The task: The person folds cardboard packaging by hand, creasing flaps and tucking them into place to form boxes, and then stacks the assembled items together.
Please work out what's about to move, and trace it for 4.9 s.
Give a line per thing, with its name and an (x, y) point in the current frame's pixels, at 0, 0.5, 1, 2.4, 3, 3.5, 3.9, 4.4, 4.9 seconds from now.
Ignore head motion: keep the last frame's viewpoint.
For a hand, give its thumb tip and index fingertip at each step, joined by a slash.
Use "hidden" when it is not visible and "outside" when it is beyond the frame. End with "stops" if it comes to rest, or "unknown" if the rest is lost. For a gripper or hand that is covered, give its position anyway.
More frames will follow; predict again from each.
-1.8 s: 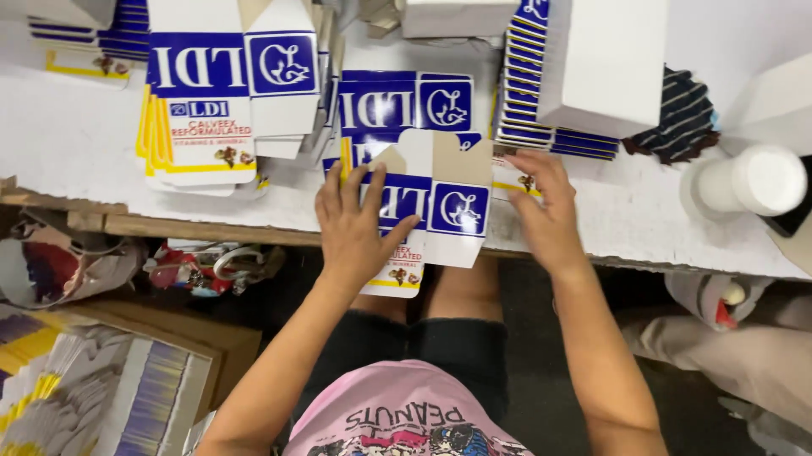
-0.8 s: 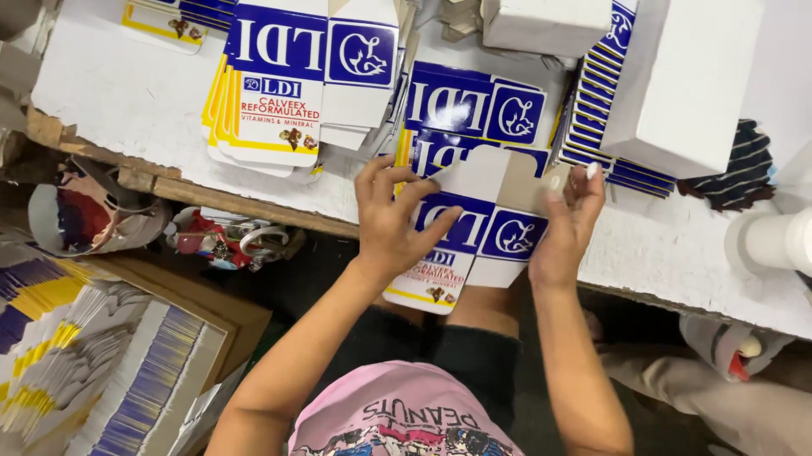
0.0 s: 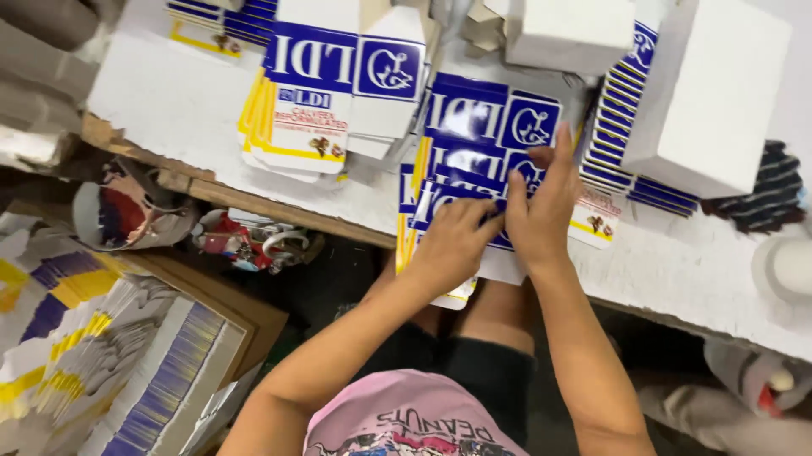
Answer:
blue and white LDI carton: (340, 73) (419, 93) (489, 222) (485, 215) (507, 247) (477, 232) (475, 231) hidden hidden
blue and white LDI carton: hidden (340, 70) (340, 70) (340, 70) (340, 70) (340, 70) (357, 72) (477, 229) (494, 213)
left hand: (480, 237)/(503, 217) (482, 219)/(493, 204) (451, 179)/(473, 156) (487, 226)/(452, 168) (487, 195)/(484, 195) (481, 223)/(506, 194) (491, 227)/(503, 186) (439, 158)/(462, 136) (474, 193)/(460, 152)
right hand: (512, 173)/(561, 124) (501, 114)/(581, 71) (552, 226)/(619, 162) (490, 195)/(479, 162) (584, 207)/(620, 166) (518, 169)/(568, 118) (416, 73)/(491, 7) (537, 213)/(615, 158) (539, 203)/(603, 150)

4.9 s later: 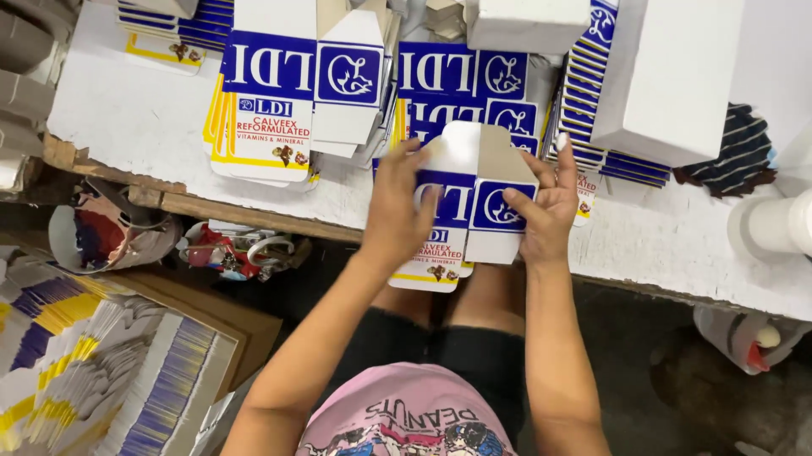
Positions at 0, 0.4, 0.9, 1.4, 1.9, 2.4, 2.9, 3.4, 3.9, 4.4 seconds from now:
blue and white LDI carton: (459, 209) (459, 208) (453, 211) (481, 242) (444, 227) (437, 231) hidden hidden hidden hidden
blue and white LDI carton: (302, 81) (302, 81) (302, 81) (302, 81) (302, 81) (337, 90) (448, 216) (464, 225) (466, 204) (470, 211)
left hand: (441, 192)/(423, 152) (465, 219)/(423, 165) (458, 222)/(415, 168) (463, 192)/(458, 188) (454, 214)/(473, 190) (453, 219)/(458, 206) (424, 175)/(431, 148) (434, 183)/(448, 176) (471, 234)/(441, 161) (466, 230)/(430, 163)
right hand: (505, 195)/(562, 138) (533, 185)/(531, 158) (466, 198)/(445, 172) (557, 192)/(601, 154) (483, 173)/(528, 122) (416, 86)/(491, 24) (513, 196)/(550, 141) (527, 195)/(531, 172) (565, 207)/(631, 166) (750, 247)/(795, 240)

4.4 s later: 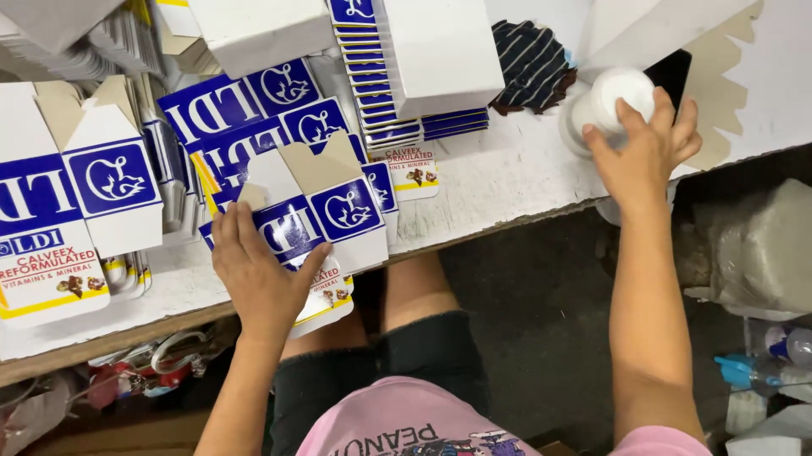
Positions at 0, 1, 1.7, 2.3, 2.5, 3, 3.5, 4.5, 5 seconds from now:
blue and white LDI carton: (311, 231) (301, 234) (278, 242) (287, 265) (290, 258) (292, 243) hidden hidden hidden
blue and white LDI carton: (61, 205) (61, 205) (61, 205) (61, 205) (61, 205) (66, 192) (273, 235) (307, 237) (297, 240)
left hand: (326, 246)/(245, 204) (328, 244)/(242, 205) (323, 247)/(235, 213) (248, 215)/(245, 218) (273, 216)/(266, 192) (329, 237)/(319, 195) (275, 232)/(261, 187) (315, 242)/(244, 210) (313, 242)/(237, 211)
right hand: (592, 131)/(624, 106) (383, 175)/(364, 146) (298, 211)/(261, 198) (340, 174)/(343, 130) (326, 164)/(335, 118) (141, 154)/(145, 54) (339, 197)/(386, 106) (372, 175)/(353, 146) (301, 218)/(264, 199)

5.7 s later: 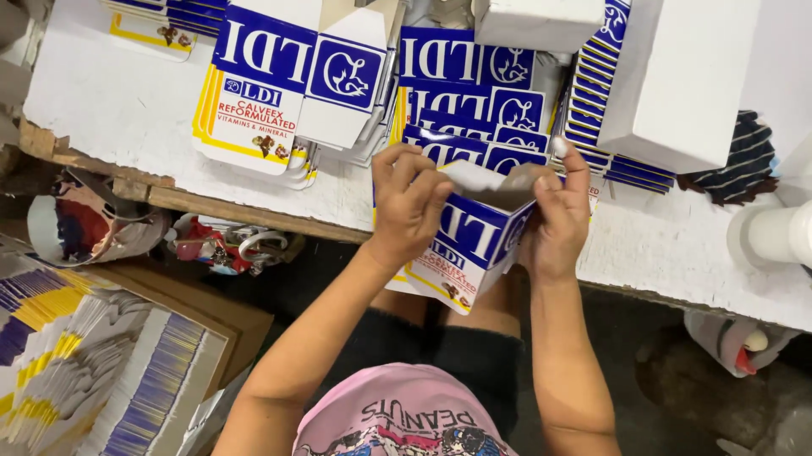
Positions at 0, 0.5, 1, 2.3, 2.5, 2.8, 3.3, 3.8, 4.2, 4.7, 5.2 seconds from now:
blue and white LDI carton: (475, 238) (447, 228) (447, 230) hidden hidden hidden hidden hidden hidden hidden hidden
blue and white LDI carton: (294, 76) (294, 76) (353, 86) (464, 209) (457, 205) (453, 205) (480, 232) (450, 227) (459, 224) (458, 224) hidden
blue and white LDI carton: hidden hidden (283, 77) (283, 77) (283, 77) (283, 77) (283, 77) (283, 77) (295, 75) (336, 76) (463, 209)
left hand: (451, 183)/(447, 181) (464, 212)/(487, 183) (464, 206)/(475, 184) (463, 211)/(430, 156) (463, 212)/(428, 156) (460, 212)/(420, 156) (456, 178)/(456, 176) (468, 210)/(489, 180) (482, 220)/(493, 176) (476, 209)/(492, 173) (399, 149)/(448, 134)
right hand: (543, 182)/(567, 143) (500, 156)/(543, 103) (436, 78)/(536, 18) (553, 181)/(541, 159) (507, 181)/(492, 146) (476, 185)/(462, 148) (569, 182)/(614, 145) (512, 154)/(561, 117) (359, 73)/outside (414, 69)/(491, 22) (529, 174)/(610, 119)

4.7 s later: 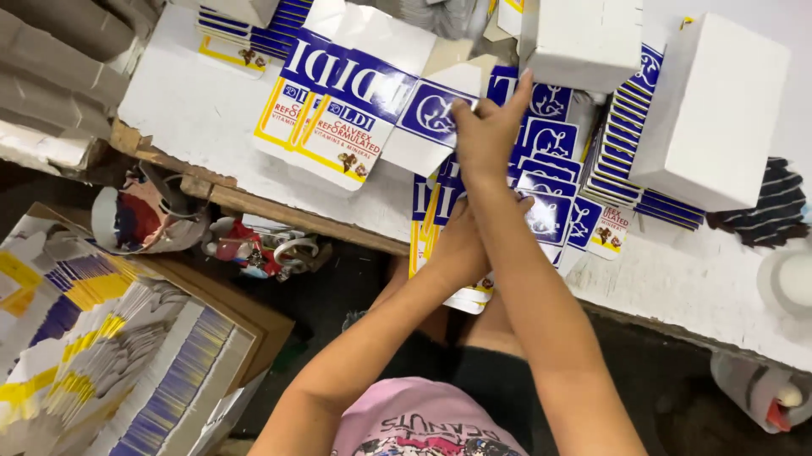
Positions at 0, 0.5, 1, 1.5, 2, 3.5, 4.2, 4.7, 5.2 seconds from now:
blue and white LDI carton: (495, 243) hidden hidden hidden hidden hidden hidden (487, 200) (511, 208)
blue and white LDI carton: (391, 104) (500, 230) (494, 233) (501, 230) (503, 230) (472, 186) (546, 218) (573, 236) outside
left hand: (509, 233)/(527, 200) (446, 171)/(489, 161) (470, 183)/(475, 172) (491, 241)/(466, 174) (487, 235)/(463, 171) (441, 195)/(425, 139) (503, 222)/(475, 155) (504, 208)/(474, 150) (502, 202)/(491, 155)
right hand: (461, 102)/(534, 67) (564, 203)/(642, 158) (552, 218)/(581, 181) (704, 270)/(795, 254) (777, 298)/(808, 297) (773, 357)/outside (589, 332)/(647, 317) (589, 238)/(666, 229) outside

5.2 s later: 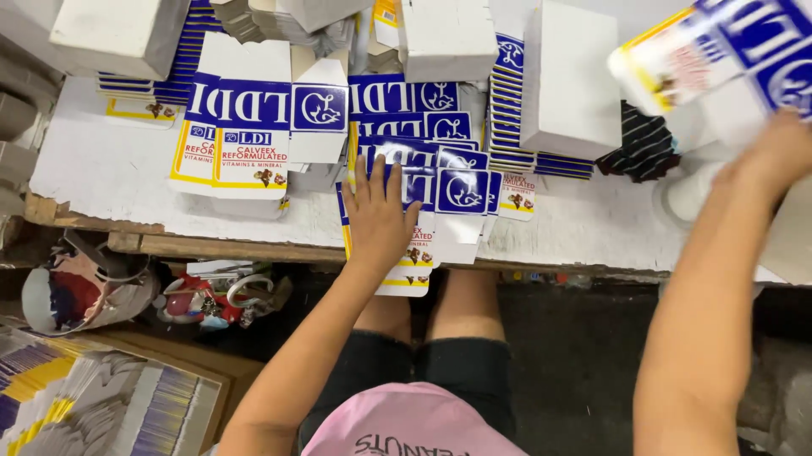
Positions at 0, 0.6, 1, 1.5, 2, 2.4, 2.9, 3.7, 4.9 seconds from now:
blue and white LDI carton: (723, 63) (646, 92) stops
stack of folded LDI cartons: (414, 171) (423, 197) (424, 204) (432, 250) (417, 294) (391, 304) (414, 245) (443, 213) (423, 232)
left hand: (418, 202)/(395, 162) (430, 219)/(412, 131) (435, 201)/(418, 92) (440, 236)/(417, 159) (396, 293)/(399, 254) (365, 323)/(361, 290) (383, 262)/(367, 224) (417, 261)/(383, 174) (378, 253)/(379, 215)
right hand: (758, 99)/(803, 85) (462, 223)/(531, 186) (492, 260)/(561, 246) (463, 296)/(476, 265) (446, 337)/(484, 279) (493, 327)/(529, 276) (515, 265)/(566, 203) (513, 217)/(541, 155) (533, 234)/(575, 185)

